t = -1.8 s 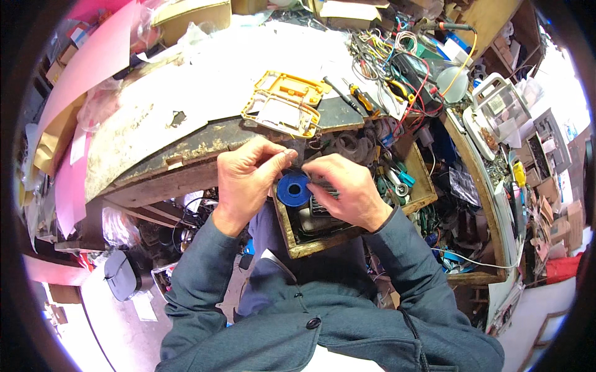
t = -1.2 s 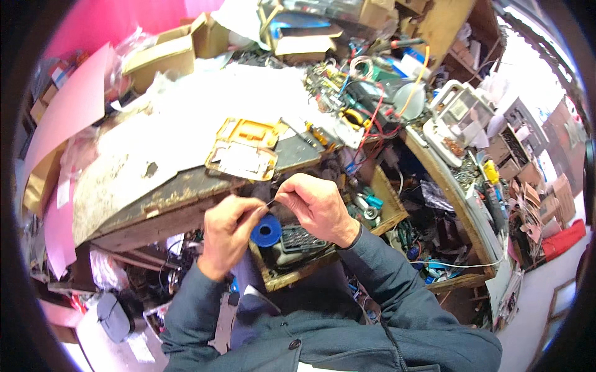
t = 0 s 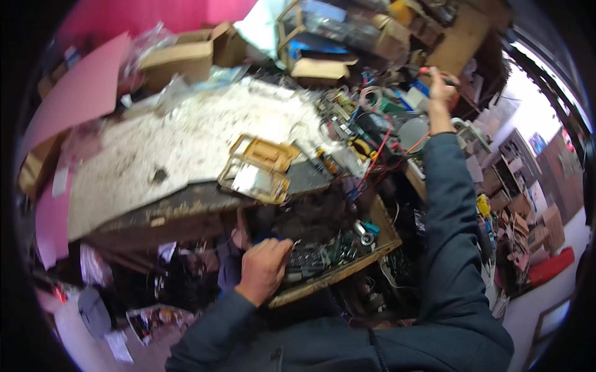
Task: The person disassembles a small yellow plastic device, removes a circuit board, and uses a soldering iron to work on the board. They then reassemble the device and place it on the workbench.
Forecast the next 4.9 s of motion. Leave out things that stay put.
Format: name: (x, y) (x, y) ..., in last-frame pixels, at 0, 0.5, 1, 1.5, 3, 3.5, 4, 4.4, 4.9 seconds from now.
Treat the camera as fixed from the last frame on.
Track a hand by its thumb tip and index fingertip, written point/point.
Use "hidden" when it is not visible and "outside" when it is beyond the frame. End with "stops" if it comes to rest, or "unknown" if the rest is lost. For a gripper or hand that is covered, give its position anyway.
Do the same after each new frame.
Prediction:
grey and orange soldering iron: (431, 73) (402, 153) (349, 217) (365, 220) (336, 215) (335, 216) (336, 222) (334, 233) (333, 235)
thin solder wire: (296, 243) (284, 231) (271, 218) (257, 203) (266, 197) stops
left hand: (289, 253)/(290, 247) (256, 224)/(254, 217) (237, 212)/(237, 206) (246, 209)/(247, 203) (253, 212)/(251, 213) (254, 213)/(252, 213) (255, 212)/(253, 212) stops
right hand: (429, 68)/(440, 73) (428, 160)/(416, 146) (364, 217)/(361, 210) (390, 223)/(378, 208) (357, 204)/(355, 213) (355, 205)/(355, 216) (360, 213)/(359, 223) (355, 228)/(358, 234) (353, 229)/(358, 235)

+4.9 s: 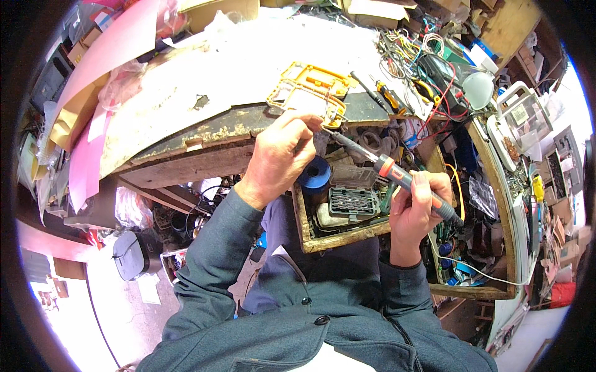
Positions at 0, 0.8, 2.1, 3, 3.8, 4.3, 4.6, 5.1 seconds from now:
grey and orange soldering iron: (393, 172) (391, 173) (381, 177) (444, 269) (399, 167) (394, 165) stops
thin solder wire: (325, 129) (325, 129) hidden (312, 128) (316, 133) stops
left hand: (313, 140)/(308, 141) (311, 140)/(309, 140) (302, 139)/(300, 137) (301, 146)/(300, 142) (308, 140)/(307, 134) (309, 141)/(308, 136) unknown
right hand: (415, 174)/(418, 182) (414, 174)/(415, 183) (394, 180)/(399, 183) (488, 273)/(484, 252) (417, 169)/(415, 163) (410, 167)/(410, 161) stops

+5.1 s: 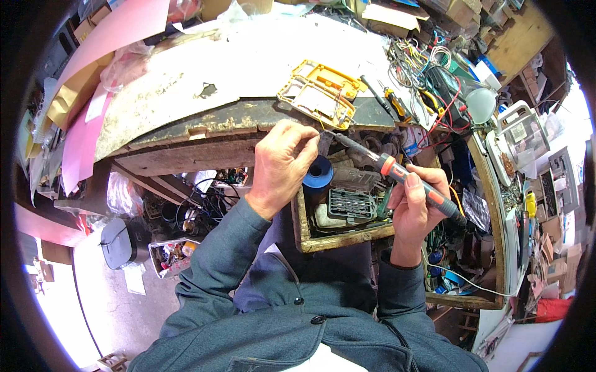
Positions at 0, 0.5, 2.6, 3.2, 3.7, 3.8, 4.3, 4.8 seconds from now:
grey and orange soldering iron: (396, 171) (395, 171) (396, 171) (397, 171) (412, 166) (412, 166) (400, 163) (396, 162)
left hand: (315, 140)/(314, 134) (313, 141)/(313, 135) (313, 139)/(313, 131) (317, 128)/(325, 122) (321, 108)/(323, 100) (321, 107)/(324, 98) (327, 104)/(326, 98) (327, 104)/(326, 98)
right hand: (409, 175)/(410, 170) (410, 175)/(410, 169) (410, 175)/(412, 169) (412, 175)/(413, 169) (425, 173)/(429, 165) (425, 173)/(429, 164) (401, 179)/(416, 164) (397, 176)/(411, 163)

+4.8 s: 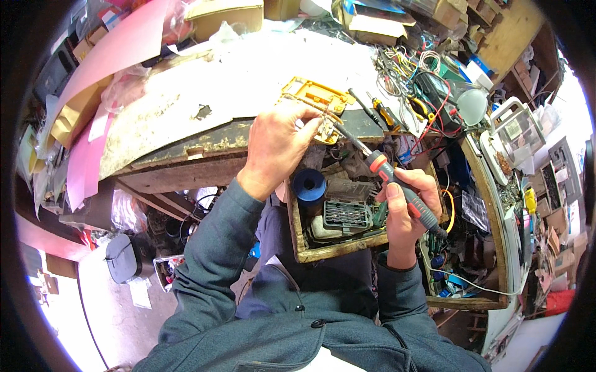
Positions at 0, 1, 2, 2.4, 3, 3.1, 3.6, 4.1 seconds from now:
grey and orange soldering iron: (385, 171) (392, 109) (390, 112) stops
opened yellow plastic device: (318, 105) (315, 111) (319, 111) (328, 115) (319, 114) (318, 114) (313, 112) (314, 112)
left hand: (317, 119)/(315, 114) (312, 98)/(307, 95) (313, 91)/(311, 89) (328, 98)/(327, 95) (318, 95)/(314, 92) (318, 95)/(312, 92) (313, 95)/(306, 92) (314, 95)/(306, 93)
right hand: (387, 185)/(399, 172) (391, 113)/(396, 105) (388, 114)/(393, 108) stops

